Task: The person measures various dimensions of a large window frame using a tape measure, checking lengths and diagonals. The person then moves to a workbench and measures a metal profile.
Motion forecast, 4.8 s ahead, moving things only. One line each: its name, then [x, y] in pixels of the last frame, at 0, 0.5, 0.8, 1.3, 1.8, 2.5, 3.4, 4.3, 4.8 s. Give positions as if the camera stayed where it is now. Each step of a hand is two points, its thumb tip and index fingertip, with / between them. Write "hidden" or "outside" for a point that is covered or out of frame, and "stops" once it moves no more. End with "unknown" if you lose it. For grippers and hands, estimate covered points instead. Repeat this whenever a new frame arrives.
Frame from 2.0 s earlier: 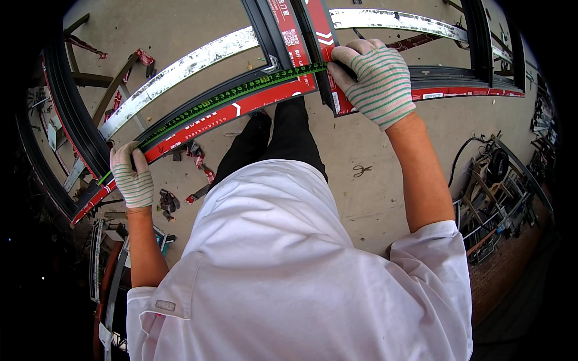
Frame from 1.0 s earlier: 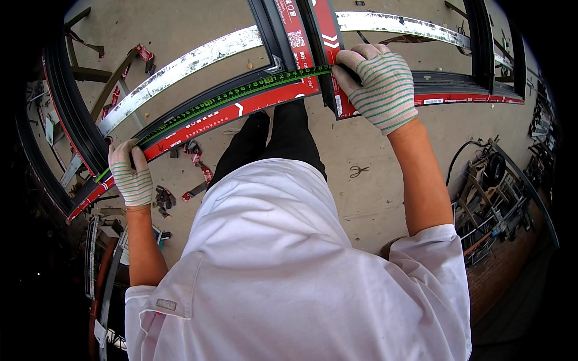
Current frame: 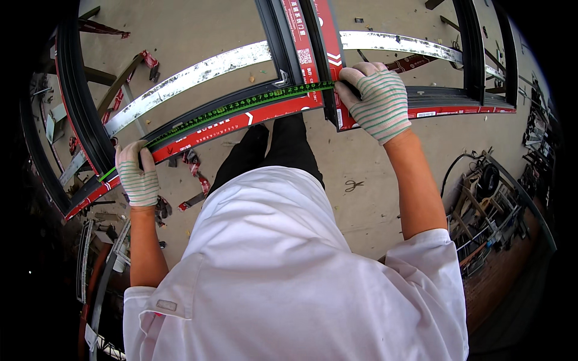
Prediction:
green and black tape measure: [240, 104] [240, 103] [238, 102] [232, 104] [232, 106] [199, 89] outside hidden hidden
left hand: [143, 149]/[144, 142] [143, 148]/[144, 141] [145, 146]/[145, 139] [146, 144]/[147, 138] [145, 148]/[145, 140] [114, 131]/[104, 118] [78, 61]/[64, 70] unknown
right hand: [342, 85]/[345, 76] [342, 84]/[345, 74] [341, 82]/[346, 74] [342, 81]/[346, 74] [336, 85]/[342, 78] [341, 66]/[346, 62] unknown

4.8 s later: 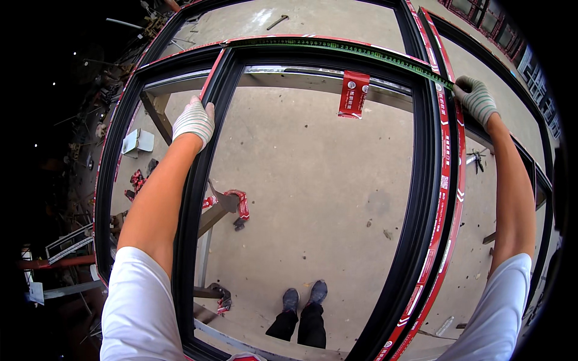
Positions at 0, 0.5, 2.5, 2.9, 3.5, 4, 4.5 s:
green and black tape measure: [352, 48] [355, 48] [361, 49] [358, 49] [355, 48] [357, 48] [367, 50]
left hand: [209, 104]/[196, 102] [211, 99]/[196, 91] [201, 99]/[190, 92] [199, 100]/[191, 91] [200, 100]/[191, 91] [200, 100]/[188, 91] [200, 100]/[184, 93]
right hand: [454, 85]/[454, 89] [458, 87]/[459, 89] [443, 76]/[450, 75] [442, 76]/[449, 75] stops

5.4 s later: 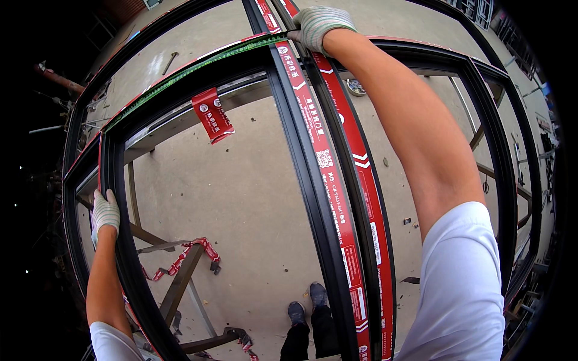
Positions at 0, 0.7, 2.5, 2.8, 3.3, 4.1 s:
green and black tape measure: [197, 66] [192, 72] [407, 287] [409, 328] [436, 319] [379, 311]
black window frame with red protective tape: [112, 185] [112, 185] [154, 358] outside outside [126, 332]
left hand: [108, 190]/[97, 188] [112, 189]/[103, 188] outside outside outside outside
right hand: [289, 34]/[301, 30] [298, 33]/[308, 27] outside/[421, 360] outside outside outside

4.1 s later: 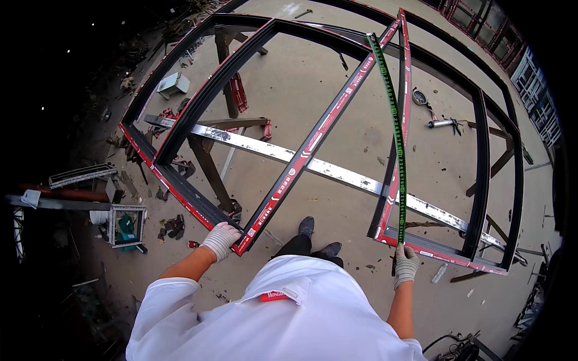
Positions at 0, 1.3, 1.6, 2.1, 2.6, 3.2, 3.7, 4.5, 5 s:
green and black tape measure: [398, 140] [366, 110] [319, 100] [325, 67] [320, 56] [318, 53] [316, 51] [328, 56] [331, 58]
black window frame with red protective tape: [206, 93] [211, 75] [209, 76] [222, 62] stops
left hand: [232, 249]/[238, 238] [225, 230]/[218, 223] [221, 240]/[212, 231] [278, 102]/[277, 106] [307, 44]/[312, 50] [303, 44]/[307, 49] [301, 43]/[306, 49] [297, 41]/[299, 47] [295, 40]/[296, 48]
right hand: [400, 244]/[397, 248] [394, 209]/[393, 214] [378, 166]/[382, 171] [377, 115]/[383, 121] [376, 94]/[382, 97] [374, 89]/[380, 89] [374, 85]/[378, 85] [370, 82]/[376, 83] [367, 77]/[375, 83]

